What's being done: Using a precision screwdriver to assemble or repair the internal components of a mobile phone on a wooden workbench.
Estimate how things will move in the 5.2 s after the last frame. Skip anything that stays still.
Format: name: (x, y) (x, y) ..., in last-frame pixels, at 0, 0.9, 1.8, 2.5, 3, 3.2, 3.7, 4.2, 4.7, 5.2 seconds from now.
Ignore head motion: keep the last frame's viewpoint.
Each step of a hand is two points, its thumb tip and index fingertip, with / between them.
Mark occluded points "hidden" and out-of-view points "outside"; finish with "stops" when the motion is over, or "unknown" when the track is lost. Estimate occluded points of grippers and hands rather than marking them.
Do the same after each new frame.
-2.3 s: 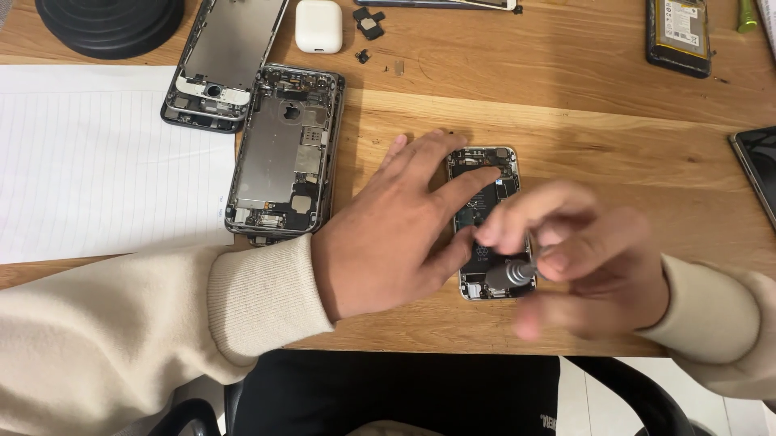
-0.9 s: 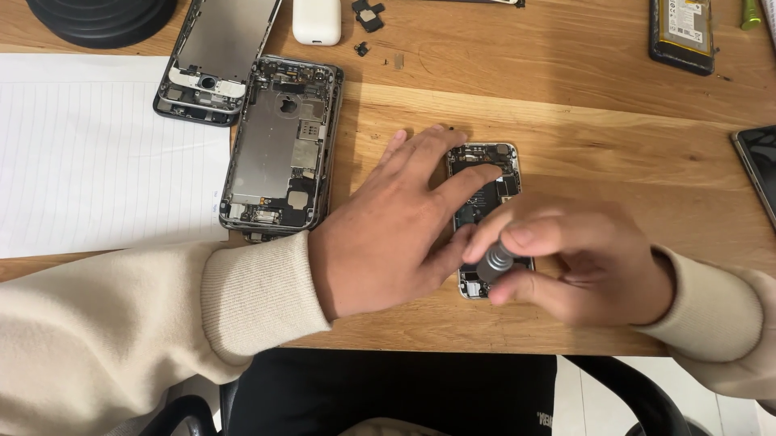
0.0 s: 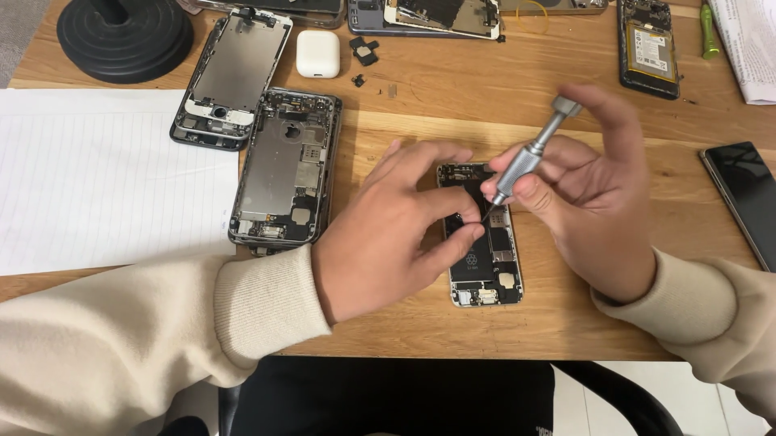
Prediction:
silver precision screwdriver: (525, 161) (494, 271) (505, 282) (501, 259) (499, 268) (505, 278) (510, 278) (505, 282) (510, 284) (508, 248)
left hand: (478, 237)/(473, 228) (464, 247)/(486, 192) stops
right hand: (516, 184)/(562, 99) (495, 308)/(508, 247) (514, 323)/(535, 274) (501, 298)/(512, 223) (505, 306)/(511, 249) (517, 325)/(536, 265) (536, 310)/(553, 268) (536, 292)/(533, 279) (524, 315)/(534, 283) (501, 280)/(516, 208)

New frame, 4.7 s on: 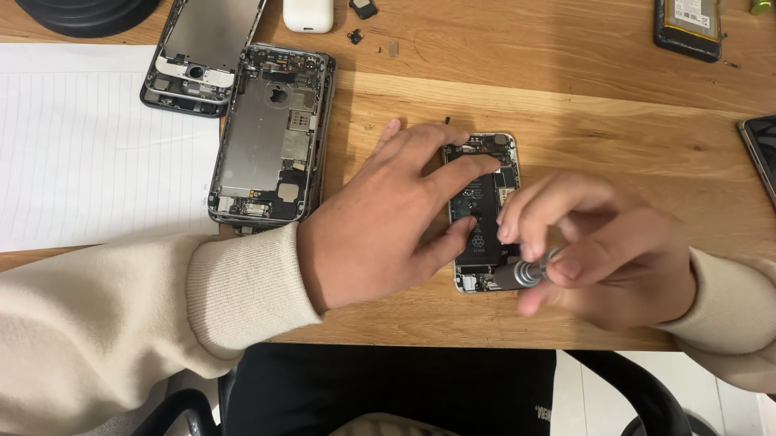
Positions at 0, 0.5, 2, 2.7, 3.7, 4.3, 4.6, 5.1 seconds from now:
silver precision screwdriver: (521, 275) (520, 234) (537, 253) (557, 276) (541, 265) (543, 263) (541, 262) (536, 262)
left hand: (470, 229)/(496, 166) (470, 231)/(497, 169) (473, 221)/(493, 182) (469, 221)/(495, 166) stops
right hand: (534, 307)/(552, 276) (510, 268)/(533, 189) (535, 301)/(558, 229) (558, 291)/(587, 266) (560, 292)/(577, 253) (563, 261)/(566, 246) (551, 283)/(575, 235) (569, 270)/(558, 244)

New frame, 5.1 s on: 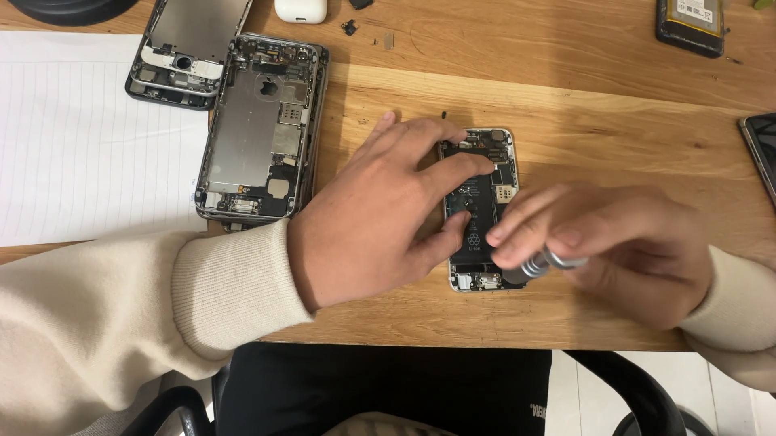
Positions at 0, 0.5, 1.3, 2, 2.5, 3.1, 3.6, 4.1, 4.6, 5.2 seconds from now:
silver precision screwdriver: (532, 265) (553, 173) (521, 253) (511, 271) (520, 280) (521, 282) (521, 277) (508, 249) (552, 141) (535, 217)
left hand: (465, 224)/(491, 165) (480, 240)/(496, 207) (474, 216)/(491, 194) (465, 219)/(499, 174) (462, 219)/(502, 180) (460, 219)/(502, 180) (462, 219)/(500, 179) (462, 220)/(500, 182) (487, 246)/(493, 223) (472, 214)/(480, 202)
right hand: (566, 274)/(555, 248) (544, 207)/(609, 101) (517, 289)/(555, 216) (512, 295)/(534, 256) (542, 300)/(543, 282) (552, 279)/(547, 277) (531, 326)/(553, 273) (510, 285)/(528, 217) (553, 152)/(607, 56) (527, 246)/(587, 168)

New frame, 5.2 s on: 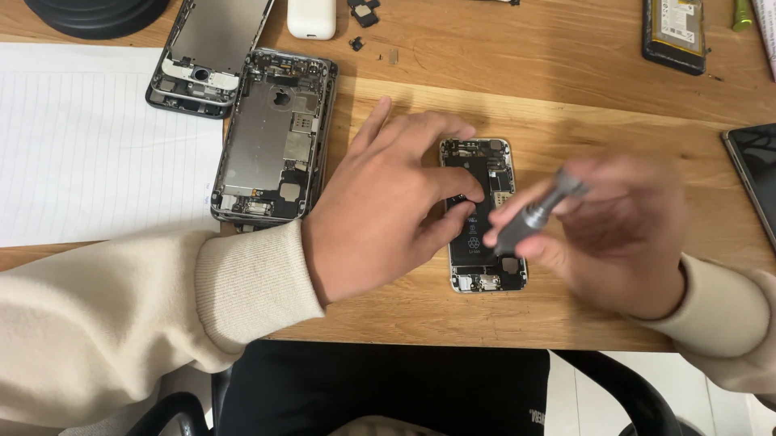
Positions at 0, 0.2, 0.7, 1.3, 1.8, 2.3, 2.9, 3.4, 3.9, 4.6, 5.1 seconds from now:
silver precision screwdriver: (530, 219) (510, 250) (506, 260) (506, 275) (510, 263) (511, 285) (518, 280) (516, 279) (510, 275) (545, 159) (550, 166)
left hand: (471, 218)/(479, 207) (471, 216)/(485, 193) (468, 222)/(493, 184) (464, 223)/(493, 186) (466, 225)/(492, 185) (463, 225)/(492, 187) (464, 224)/(493, 187) (463, 225)/(493, 187) (464, 223)/(493, 188) (475, 237)/(491, 215) (478, 229)/(473, 220)
right hand: (523, 247)/(577, 173) (511, 287)/(542, 221) (508, 296)/(531, 239) (530, 288)/(533, 266) (511, 297)/(536, 232) (509, 326)/(538, 266) (539, 278)/(541, 264) (530, 320)/(554, 272) (542, 286)/(536, 259) (531, 190)/(604, 95) (533, 202)/(606, 109)

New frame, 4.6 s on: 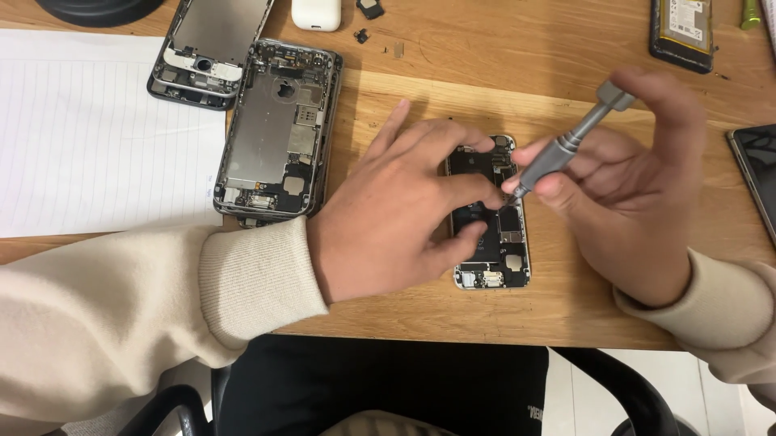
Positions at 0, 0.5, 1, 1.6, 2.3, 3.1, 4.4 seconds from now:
silver precision screwdriver: (554, 156) (559, 164) (532, 252) (531, 268) (543, 283) (534, 271) (538, 230)
left hand: (481, 234)/(497, 212) (484, 226)/(480, 217) (471, 215)/(468, 209) (468, 208)/(463, 206) (467, 201)/(476, 184) (463, 221)/(501, 178) (464, 226)/(504, 189)
right hand: (539, 188)/(616, 91) (541, 199)/(618, 106) (532, 294)/(556, 223) (538, 292)/(551, 255) (562, 308)/(588, 289) (569, 281)/(568, 262) (534, 263)/(572, 178)

